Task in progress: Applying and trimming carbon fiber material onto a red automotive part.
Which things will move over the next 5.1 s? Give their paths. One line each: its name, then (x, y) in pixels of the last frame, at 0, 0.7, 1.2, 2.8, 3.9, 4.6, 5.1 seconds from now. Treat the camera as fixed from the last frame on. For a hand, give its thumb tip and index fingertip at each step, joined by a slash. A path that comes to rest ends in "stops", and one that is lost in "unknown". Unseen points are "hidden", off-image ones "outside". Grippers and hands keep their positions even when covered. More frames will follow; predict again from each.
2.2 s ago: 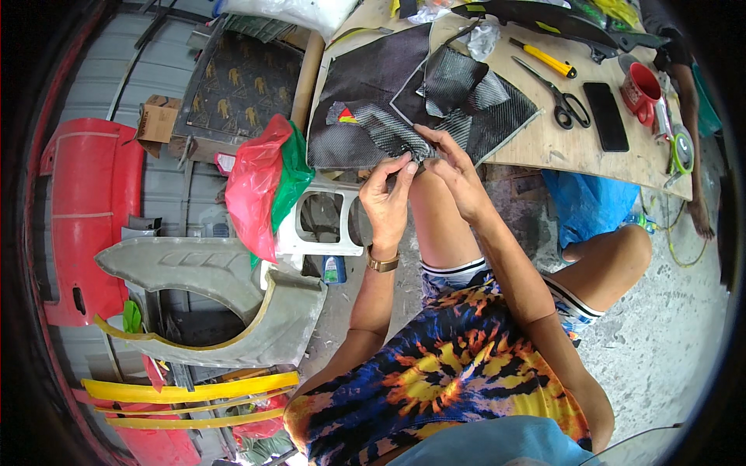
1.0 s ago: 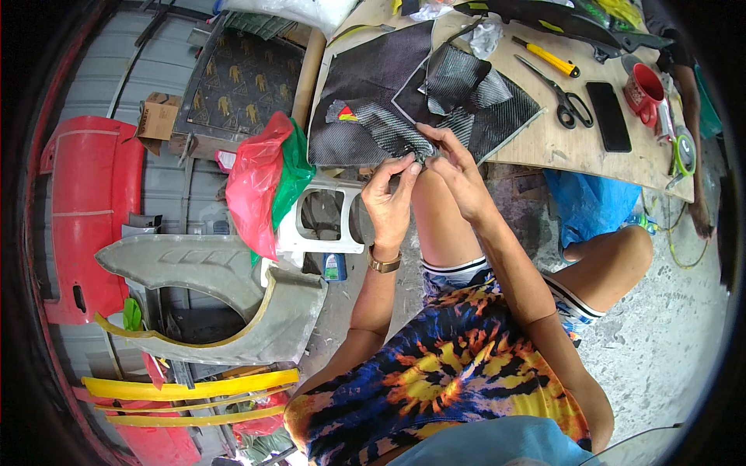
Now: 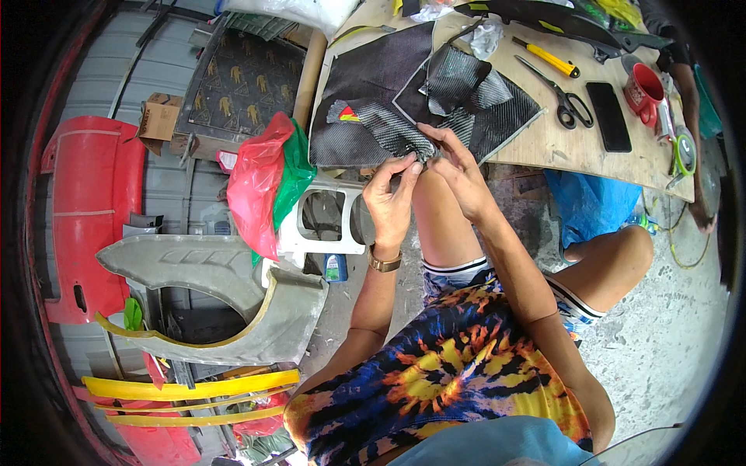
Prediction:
red part wrapped in carbon fiber: (388, 129) (388, 129) (385, 132) (396, 117) (392, 127) (401, 122) (399, 122)
left hand: (418, 167)/(413, 157) (416, 167)/(411, 157) (402, 163)/(397, 154) unknown
right hand: (432, 163)/(423, 129) (430, 158)/(422, 129) (418, 149)/(409, 129) (439, 142)/(432, 121) (424, 136)/(417, 128) (432, 154)/(439, 139) (431, 155)/(437, 140)

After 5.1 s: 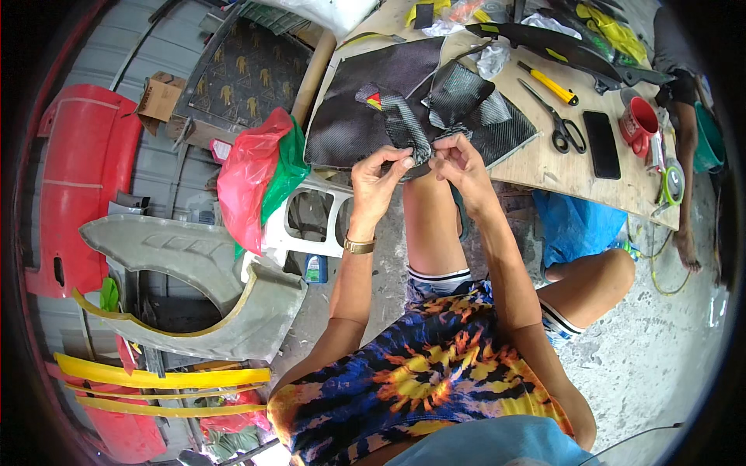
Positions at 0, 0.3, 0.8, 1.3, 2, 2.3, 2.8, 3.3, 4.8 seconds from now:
red part wrapped in carbon fiber: (402, 128) (400, 128) (391, 133) (386, 137) (387, 133) (404, 132) (427, 134) (431, 140) (469, 146)
left hand: (410, 162)/(410, 154) (406, 158)/(406, 149) (387, 146)/(387, 138) (365, 149)/(362, 145) (374, 147)/(373, 145) (392, 170)/(389, 165) (430, 197)/(431, 188) (439, 214)/(444, 205) (480, 245)/(481, 242)
right hand: (430, 163)/(437, 150) (427, 162)/(433, 147) (409, 152)/(419, 141) (433, 170)/(431, 163) (416, 164)/(417, 158) (440, 166)/(443, 156) (453, 174)/(449, 149) (453, 155)/(450, 134) (513, 130)/(488, 122)

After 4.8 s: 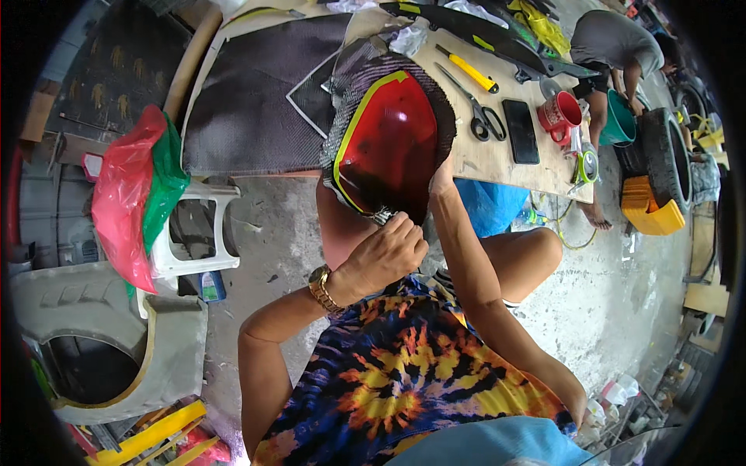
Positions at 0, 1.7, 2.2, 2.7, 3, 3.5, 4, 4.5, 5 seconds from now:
red part wrapped in carbon fiber: (389, 140) (372, 136) (364, 139) (365, 134) (362, 130) (355, 133) (353, 129) (348, 118) (365, 108)
left hand: (409, 247)/(409, 244) (405, 232)/(421, 216) (402, 214)/(424, 186) (390, 219)/(387, 174) (393, 199)/(372, 193) (389, 188)/(367, 185) (349, 195)/(350, 161) (343, 167)/(343, 161) (356, 143)/(351, 138)
right hand: (443, 122)/(410, 112) (419, 173)/(385, 168) (402, 163)/(381, 177) (399, 149)/(366, 146) (391, 152)/(363, 142) (389, 151)/(356, 146) (402, 143)/(360, 145) (398, 128)/(354, 133) (425, 129)/(393, 129)

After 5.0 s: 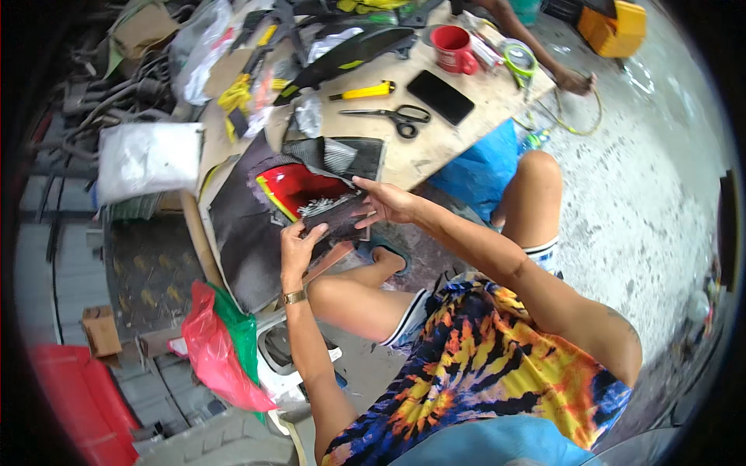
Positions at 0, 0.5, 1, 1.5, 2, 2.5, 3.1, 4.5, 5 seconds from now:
red part wrapped in carbon fiber: (310, 198) (316, 196) (321, 193) (320, 196) stops
green tape roll: (520, 59) (520, 59) (520, 59) (522, 56) (488, 124) (385, 187) (396, 160) stops
left hand: (324, 226)/(321, 223) (337, 224)/(329, 236) (340, 210)/(338, 214) (330, 216)/(332, 216) (325, 217)/(325, 216) (334, 217)/(332, 224) (336, 223)/(335, 221) (326, 240)/(312, 213) (411, 263)/(413, 243)
right hand: (357, 177)/(344, 192) (531, 88)/(518, 86) (541, 86)/(537, 65) (540, 67)/(536, 60) (514, 141)/(509, 138) (415, 193)/(412, 193) (403, 185)/(394, 171) (429, 231)/(420, 217) (415, 233)/(408, 232)

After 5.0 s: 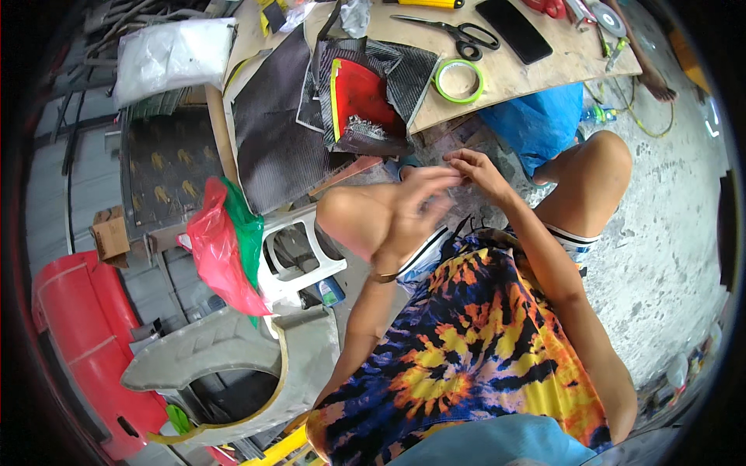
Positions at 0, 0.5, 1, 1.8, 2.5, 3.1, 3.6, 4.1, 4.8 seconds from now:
red part wrapped in carbon fiber: (361, 106) (361, 106) (361, 106) (327, 109) (226, 184) (227, 204) (233, 209) (234, 216) (239, 216)
left hand: (447, 203)/(453, 179) (554, 238)/(569, 187) (502, 243)/(529, 192) (308, 132)/(310, 120) (224, 215)/(218, 184) (211, 218)/(207, 192) (217, 225)/(213, 194) (221, 227)/(214, 205) (227, 230)/(220, 204)
right hand: (454, 164)/(445, 161) (508, 208)/(501, 202) (493, 167)/(488, 161) (423, 146)/(414, 137) (257, 220)/(225, 161) (219, 232)/(186, 167) (215, 236)/(185, 171) (218, 206)/(190, 182) (224, 202)/(209, 184)

